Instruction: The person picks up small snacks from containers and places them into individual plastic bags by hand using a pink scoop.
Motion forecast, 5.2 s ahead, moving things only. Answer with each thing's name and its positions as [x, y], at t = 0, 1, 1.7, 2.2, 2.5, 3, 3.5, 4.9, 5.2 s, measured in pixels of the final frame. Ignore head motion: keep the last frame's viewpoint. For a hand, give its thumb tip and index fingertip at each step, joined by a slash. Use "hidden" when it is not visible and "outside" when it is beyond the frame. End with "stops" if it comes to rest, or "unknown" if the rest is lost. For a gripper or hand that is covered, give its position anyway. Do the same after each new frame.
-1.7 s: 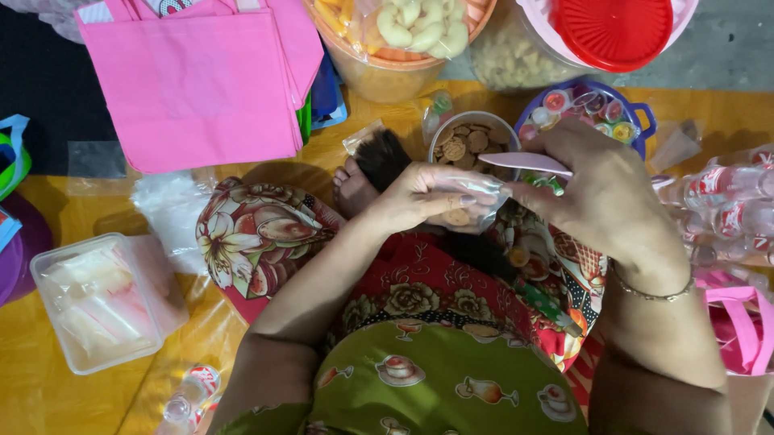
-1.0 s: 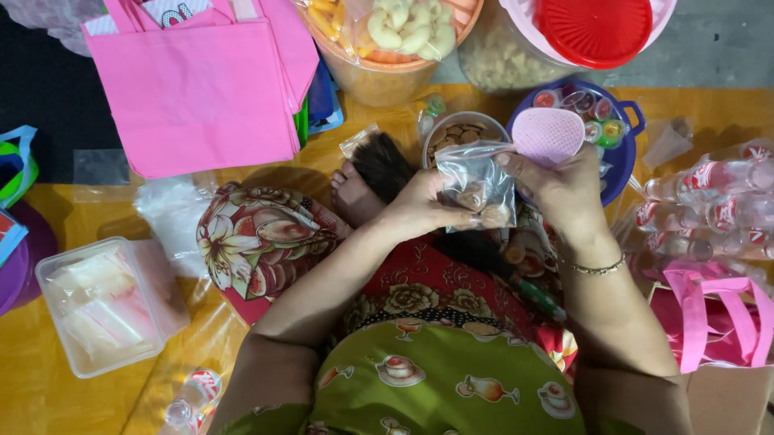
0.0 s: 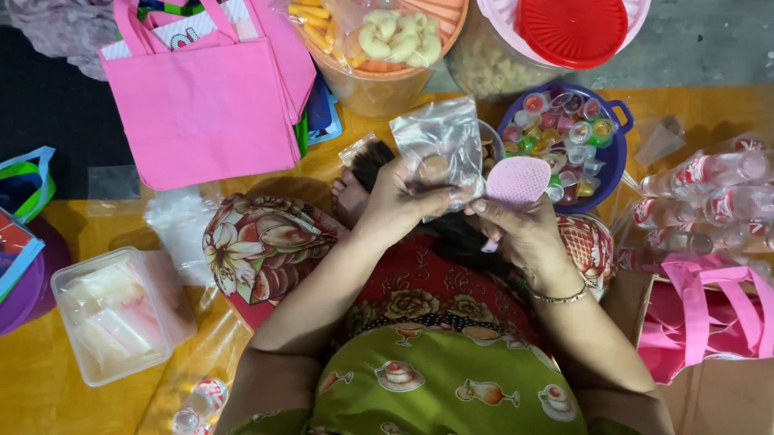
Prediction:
clear zip bag of brown cookies: [440, 151] [456, 159] [459, 177] [449, 165] [453, 169] [449, 172] [454, 184] [457, 178] [451, 173]
pink plastic scoop: [516, 185] [525, 192] [519, 184] [510, 194] [514, 193] [514, 193] [503, 193] [512, 182] [513, 187]
left hand: [464, 192]/[454, 163] [471, 183]/[472, 165] [466, 196]/[468, 160] [459, 185]/[452, 176] [461, 209]/[464, 156] [460, 201]/[462, 166] [459, 191]/[460, 162] [467, 206]/[465, 176] [464, 203]/[459, 178]
right hand: [470, 202]/[483, 199] [480, 192]/[488, 192] [481, 193]/[493, 200] [462, 202]/[479, 210] [468, 196]/[482, 213] [471, 202]/[484, 210] [467, 192]/[474, 196] [473, 186]/[481, 193] [469, 196]/[482, 203]

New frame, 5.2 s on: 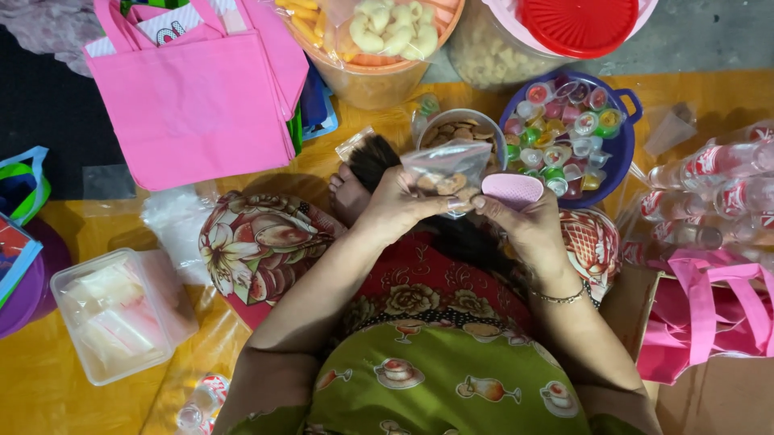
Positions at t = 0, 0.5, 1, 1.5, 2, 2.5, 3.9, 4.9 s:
clear zip bag of brown cookies: [447, 175] [452, 180] [451, 169] [441, 169] [429, 166] [410, 171] [404, 171] [389, 171]
pink plastic scoop: [513, 190] [510, 192] [508, 188] [493, 187] [486, 182] [460, 162] [533, 136] outside
round red ribbed lid: [578, 10] [578, 10] [578, 10] [578, 10] [578, 10] [578, 10] [578, 10] [615, 41]
left hand: [462, 206]/[457, 180] [466, 206]/[457, 181] [459, 193]/[451, 194] [450, 179]/[446, 175] [448, 181]/[439, 173] [393, 144]/[404, 153] [393, 141]/[406, 149] [373, 151]/[394, 151]
right hand: [467, 199]/[480, 206] [456, 200]/[478, 204] [470, 196]/[479, 209] [455, 194]/[463, 200] [452, 188]/[462, 193] [445, 175]/[466, 134] [524, 178]/[533, 184] [672, 39]/[700, 32]

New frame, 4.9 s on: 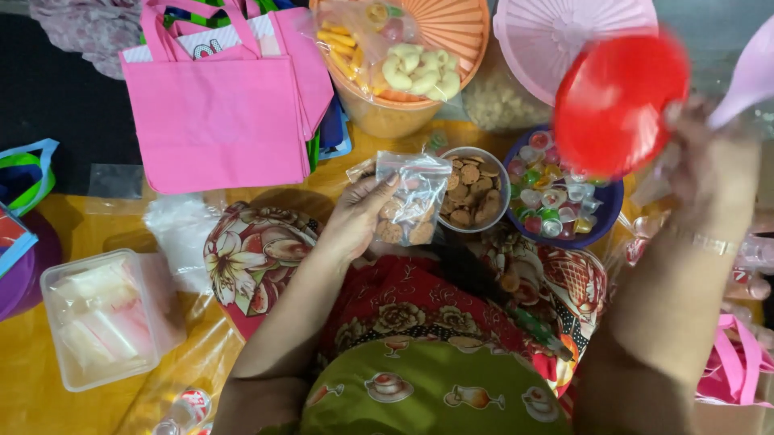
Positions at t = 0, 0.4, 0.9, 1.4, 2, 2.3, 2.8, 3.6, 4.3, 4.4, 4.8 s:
clear zip bag of brown cookies: [410, 198] [407, 200] [398, 202] [394, 200] [414, 208] [402, 208] [435, 219] [435, 222] [432, 221] [434, 220] [432, 230]
pink plastic scoop: [752, 73] [564, 167] [510, 171] [443, 197] [447, 206] [454, 184] [484, 197] [449, 180] stops
round red ribbed lid: [620, 106] [491, 200] [470, 191] [471, 187] [473, 188] [470, 191] stops
left hand: [398, 178]/[415, 180] [391, 172]/[404, 178] [383, 184]/[397, 190] [384, 178]/[398, 184] [406, 186]/[419, 191] [392, 185]/[407, 189] [429, 198]/[443, 203] [438, 226]/[444, 215] [422, 202]/[421, 195] [426, 203]/[425, 201] [443, 207]/[443, 209]
right hand: [667, 110]/[690, 107] [521, 205]/[526, 202] [497, 198]/[520, 185] [431, 223]/[454, 169] [427, 222]/[456, 170] [445, 217]/[465, 178] [474, 213]/[493, 180] [469, 219]/[470, 220] [466, 193]/[463, 203] [468, 193]/[465, 202] [442, 215]/[449, 211]

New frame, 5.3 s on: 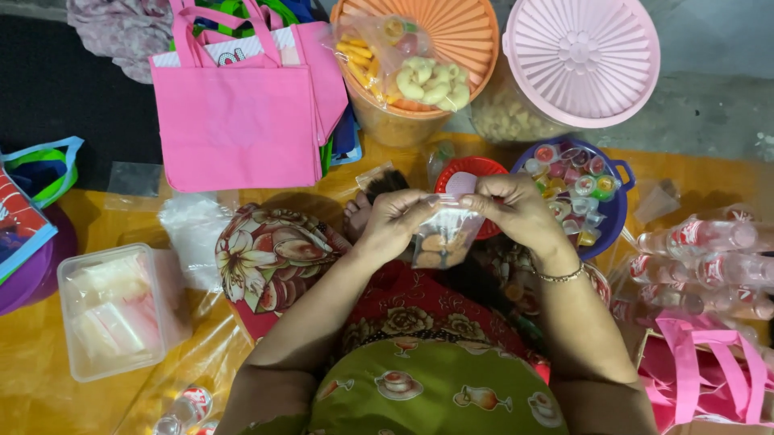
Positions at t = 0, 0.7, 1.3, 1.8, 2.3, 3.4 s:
clear zip bag of brown cookies: [446, 233] [447, 224] [436, 235] [438, 230] [436, 216] [442, 212]
left hand: [441, 199]/[447, 205] [455, 222]/[454, 213] [445, 232]/[448, 225] [432, 197]/[439, 192] [441, 204]/[440, 199] [431, 203]/[435, 204]
right hand: [462, 200]/[486, 216] [454, 195]/[456, 195] [429, 198]/[429, 198] [432, 186]/[442, 198] [450, 200]/[453, 207] [462, 199]/[460, 190]

